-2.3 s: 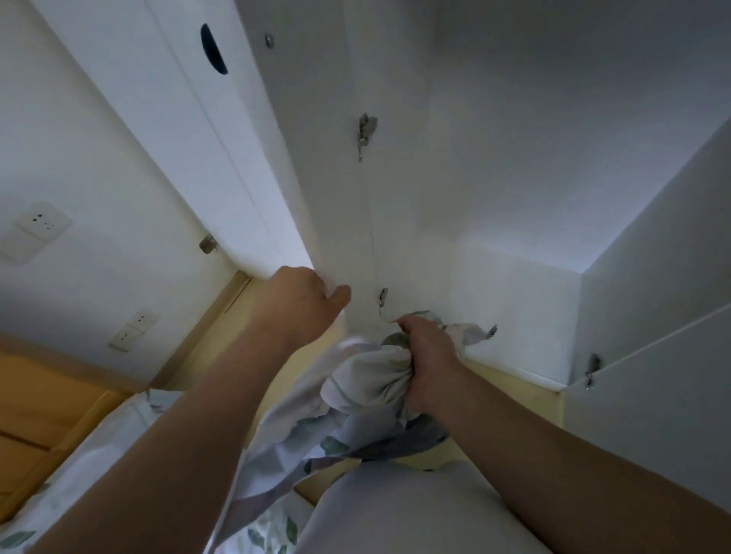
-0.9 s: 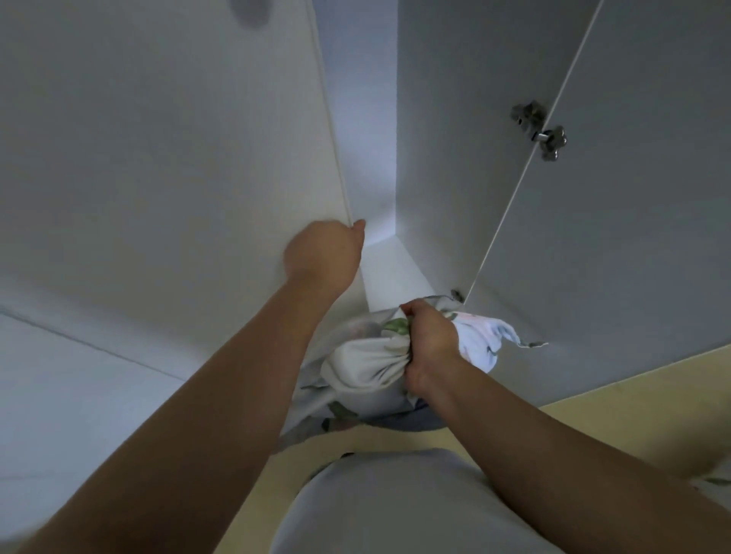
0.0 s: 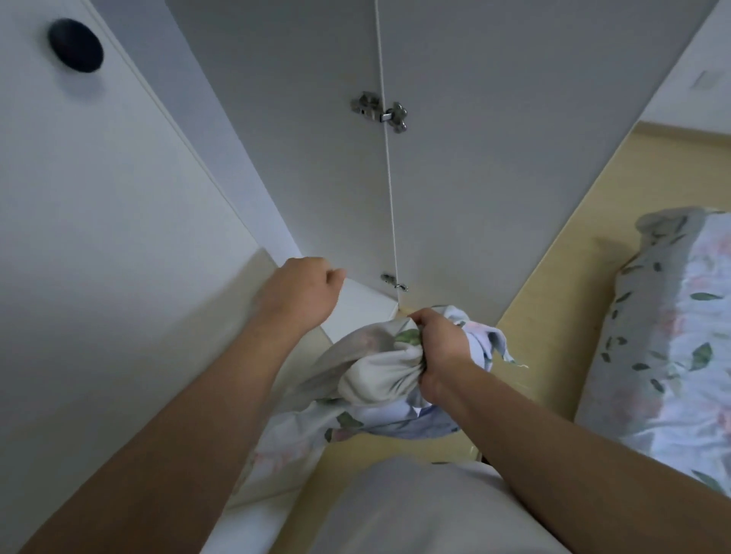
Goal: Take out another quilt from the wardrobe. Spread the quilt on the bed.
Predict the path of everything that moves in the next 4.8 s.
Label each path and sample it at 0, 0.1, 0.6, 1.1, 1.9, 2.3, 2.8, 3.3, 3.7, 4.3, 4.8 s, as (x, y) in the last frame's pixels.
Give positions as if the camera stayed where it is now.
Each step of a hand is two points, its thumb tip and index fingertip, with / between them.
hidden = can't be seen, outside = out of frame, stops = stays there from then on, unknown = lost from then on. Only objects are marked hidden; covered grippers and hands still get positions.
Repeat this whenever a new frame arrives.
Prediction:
floral pillow: (375, 383) (394, 377) (518, 379) (607, 420) (594, 366) (526, 346) (415, 340) (377, 314) (443, 276) (646, 127) (688, 36)
white wardrobe door with black knob: (514, 137) (514, 137) (514, 137) (550, 8) (533, 6) (430, 9) (285, 56) (268, 70) (281, 69) (281, 69) hidden
left hand: (337, 268)/(320, 294) (401, 269)/(392, 272) (700, 162)/outside (645, 140)/(643, 114) (665, 131)/(644, 127) (496, 243)/(490, 228) (352, 266)/(361, 228) (314, 252)/(336, 222) (391, 237)/(401, 228) (631, 127)/(647, 102) (689, 13)/(698, 11)
right hand: (405, 317)/(401, 329) (424, 316)/(418, 327) (579, 318)/(550, 325) (673, 360)/(643, 362) (682, 311)/(664, 319) (584, 274)/(569, 282) (452, 265)/(440, 270) (423, 246)/(418, 254) (517, 219)/(520, 234) (691, 73)/(665, 83) outside

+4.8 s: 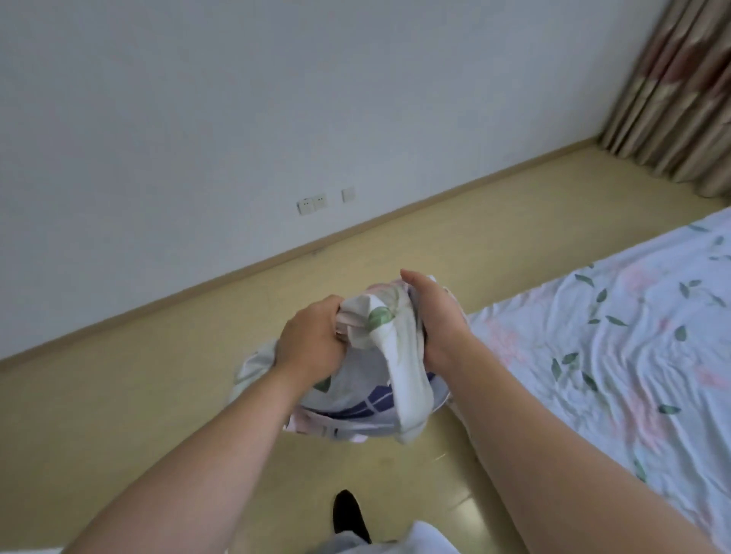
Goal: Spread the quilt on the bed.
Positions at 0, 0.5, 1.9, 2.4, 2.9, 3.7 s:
floral pillow: (368, 366) (368, 225) (595, 62) (700, 41) outside outside
left hand: (340, 329)/(348, 322) (355, 192)/(361, 196) (611, 38)/(616, 35) unknown
right hand: (397, 276)/(377, 295) (438, 226)/(415, 249) (551, 84)/(564, 83) unknown

